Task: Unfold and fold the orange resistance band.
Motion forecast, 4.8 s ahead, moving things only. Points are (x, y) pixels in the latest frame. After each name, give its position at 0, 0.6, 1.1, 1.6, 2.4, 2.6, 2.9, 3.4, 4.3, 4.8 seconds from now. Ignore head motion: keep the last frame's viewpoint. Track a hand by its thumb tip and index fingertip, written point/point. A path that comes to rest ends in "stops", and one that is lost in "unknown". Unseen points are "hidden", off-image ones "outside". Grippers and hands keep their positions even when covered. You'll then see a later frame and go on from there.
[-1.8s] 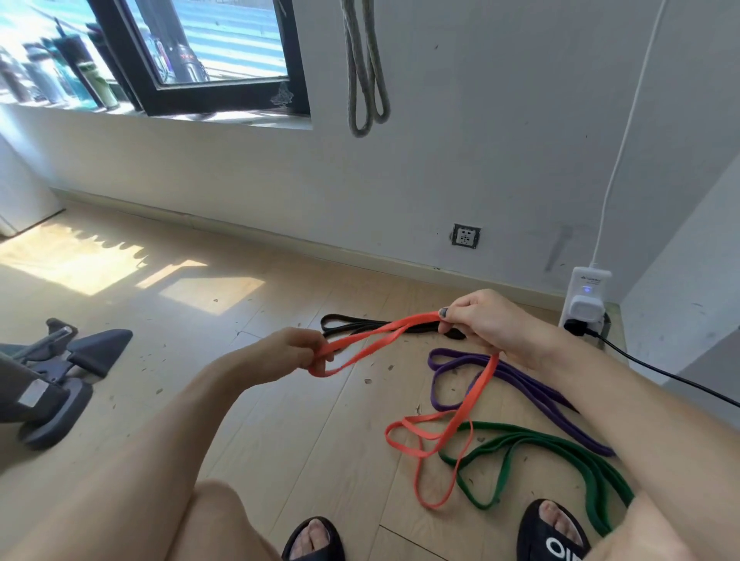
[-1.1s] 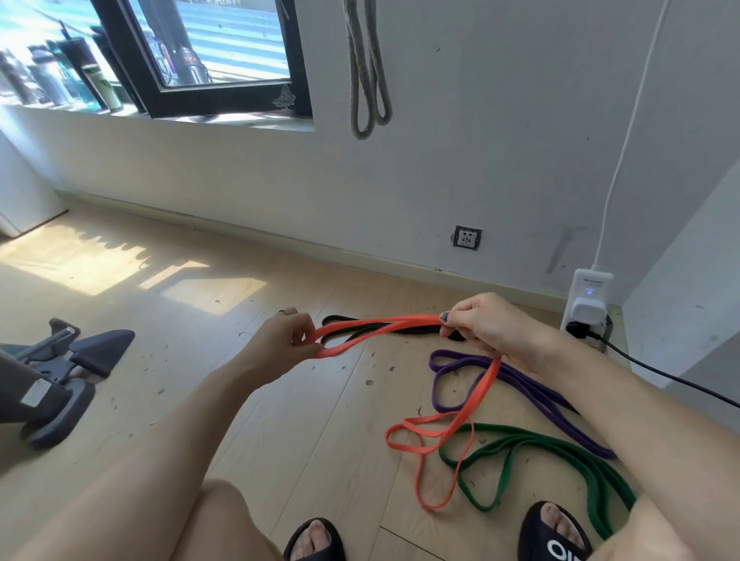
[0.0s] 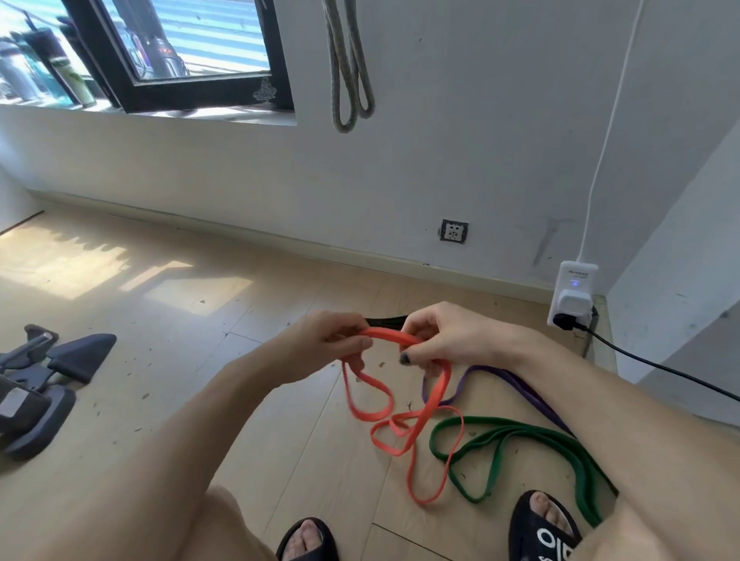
orange resistance band: (407, 341) (388, 329) (378, 309) (386, 315) (387, 326) (388, 318) (382, 298) (369, 355) (386, 359) (391, 335)
left hand: (367, 342)/(368, 348) (371, 356)/(379, 337) (313, 303)/(318, 304) (349, 357)/(355, 328) (352, 338)/(353, 345) (353, 347)/(350, 353) (373, 341)/(370, 332) (389, 334)/(388, 325) (413, 324)/(421, 320) (403, 332)/(410, 331)
right hand: (401, 359)/(404, 357) (385, 329)/(389, 342) (420, 330)/(416, 326) (392, 317)/(391, 319) (413, 343)/(409, 338) (397, 326)/(401, 325) (390, 303)/(390, 307) (376, 303)/(370, 295) (384, 266)/(383, 263) (413, 240)/(411, 236)

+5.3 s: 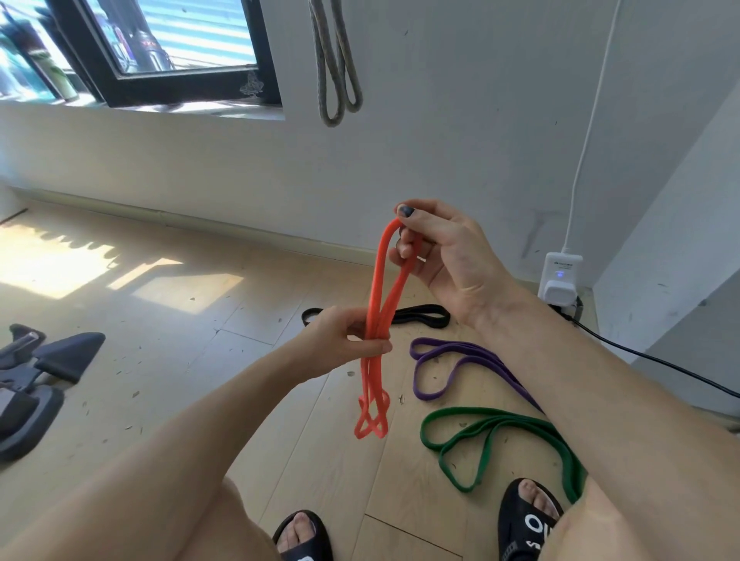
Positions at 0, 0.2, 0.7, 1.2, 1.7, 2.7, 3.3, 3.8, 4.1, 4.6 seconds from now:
orange resistance band: (376, 324) (369, 324) (372, 318) (371, 317) (368, 299) (384, 319) (361, 318) (359, 313) stops
left hand: (387, 344)/(389, 340) (380, 339)/(379, 334) (383, 332)/(381, 329) (373, 341)/(376, 337) (350, 320)/(349, 323) (371, 342)/(372, 333) (352, 342)/(349, 333) (359, 338)/(352, 345) (361, 342)/(360, 344) (370, 337)/(369, 337)
right hand: (399, 216)/(394, 213) (410, 212)/(407, 209) (421, 206)/(417, 205) (434, 207)/(429, 206) (476, 246)/(480, 249) (355, 321)/(374, 331) (358, 301)/(390, 317) (361, 293)/(390, 314) (359, 296)/(388, 318) (359, 288)/(382, 312)

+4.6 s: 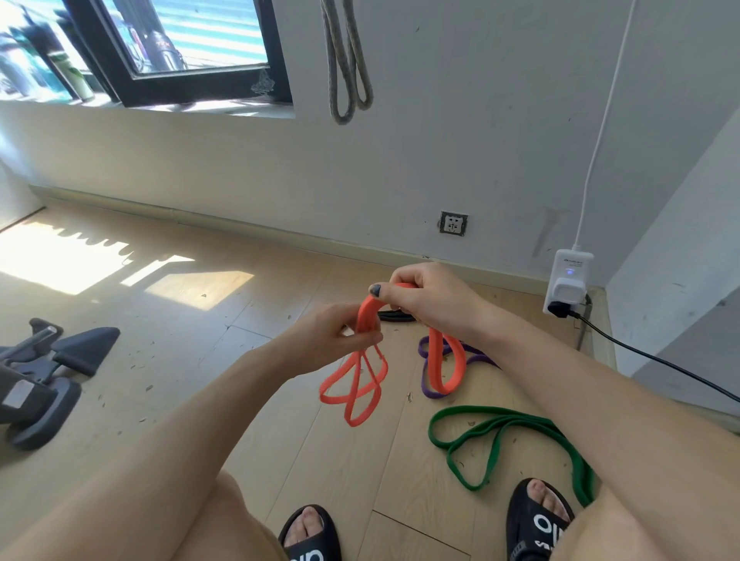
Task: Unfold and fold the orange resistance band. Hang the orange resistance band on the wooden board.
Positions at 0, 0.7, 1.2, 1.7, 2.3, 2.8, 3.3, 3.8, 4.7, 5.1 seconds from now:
orange resistance band: (370, 308) (375, 304) (379, 300) (379, 299) (383, 294) (392, 284) (404, 196) outside outside outside
left hand: (380, 333)/(378, 334) (381, 347)/(380, 345) (388, 339)/(389, 336) (381, 340)/(383, 338) (384, 335)/(379, 339) (368, 304)/(370, 302) (380, 206)/(384, 209) outside outside outside
right hand: (370, 285)/(392, 309) (375, 278)/(391, 304) (380, 273)/(393, 298) (379, 276)/(393, 301) (388, 267)/(402, 294) (417, 265)/(428, 292) (430, 194)/(450, 220) outside outside outside

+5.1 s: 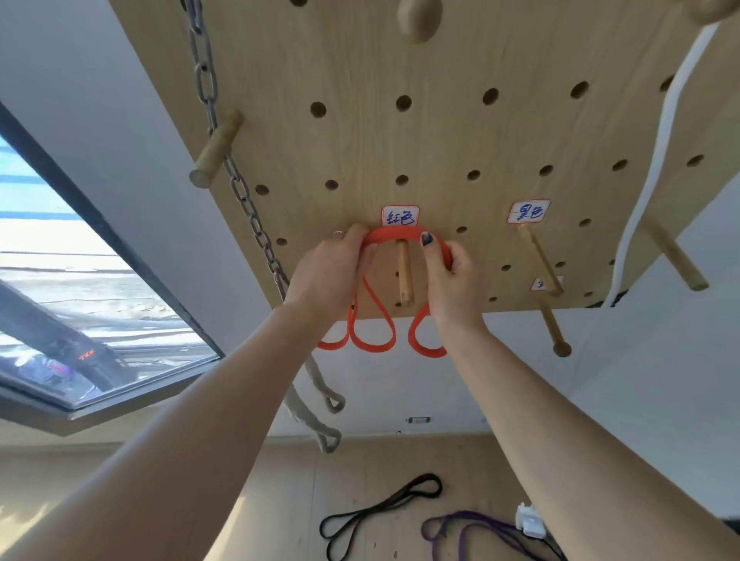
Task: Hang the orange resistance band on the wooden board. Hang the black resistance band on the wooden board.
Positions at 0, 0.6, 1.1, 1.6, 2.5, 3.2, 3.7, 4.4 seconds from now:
orange resistance band: (393, 234) (406, 234) (415, 242) (411, 239) (409, 236) (407, 235) (404, 250) (373, 271)
left hand: (371, 239)/(364, 241) (359, 244)/(370, 219) (372, 256)/(393, 231) (372, 266)/(390, 226) (377, 274)/(389, 226) (381, 272)/(387, 225) (388, 289)/(386, 243) (439, 526)/(432, 495)
right hand: (427, 233)/(426, 264) (421, 237)/(410, 262) (421, 249)/(435, 261) (401, 253)/(425, 237) (421, 268)/(446, 261) (409, 285)/(435, 278) (423, 302)/(460, 287) (490, 497)/(491, 482)

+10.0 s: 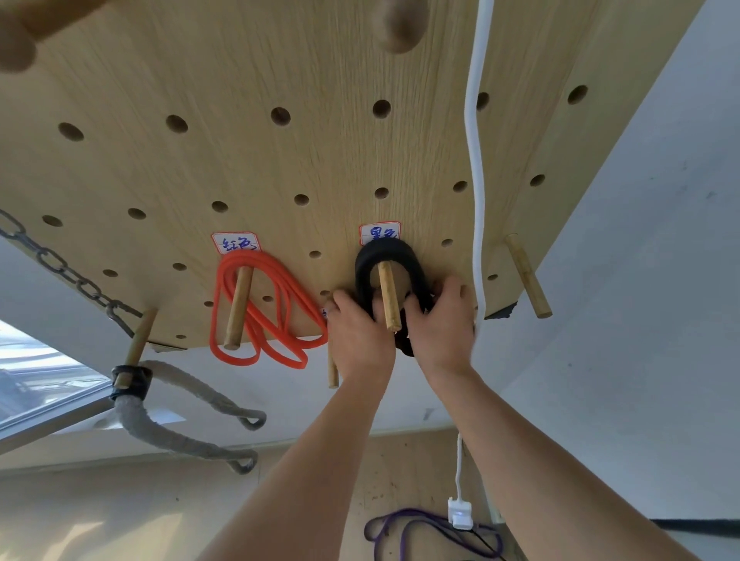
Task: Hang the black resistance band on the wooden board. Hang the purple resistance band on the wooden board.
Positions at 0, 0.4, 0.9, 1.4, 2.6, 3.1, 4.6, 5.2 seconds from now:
black resistance band: (387, 254) (385, 257) (383, 258) (385, 259) (389, 260) (387, 260) (387, 279) (382, 301)
left hand: (373, 303)/(357, 301) (363, 309)/(340, 305) (358, 307)/(335, 308) (373, 319)/(348, 313) (351, 317)/(344, 313) (343, 315)/(338, 312) (368, 357)/(335, 346) (396, 558)/(394, 537)
right hand: (414, 294)/(431, 292) (395, 309)/(425, 297) (374, 308)/(391, 316) (400, 303)/(427, 288) (352, 305)/(369, 286) (368, 299)/(376, 288) (393, 372)/(392, 366) outside/(419, 545)

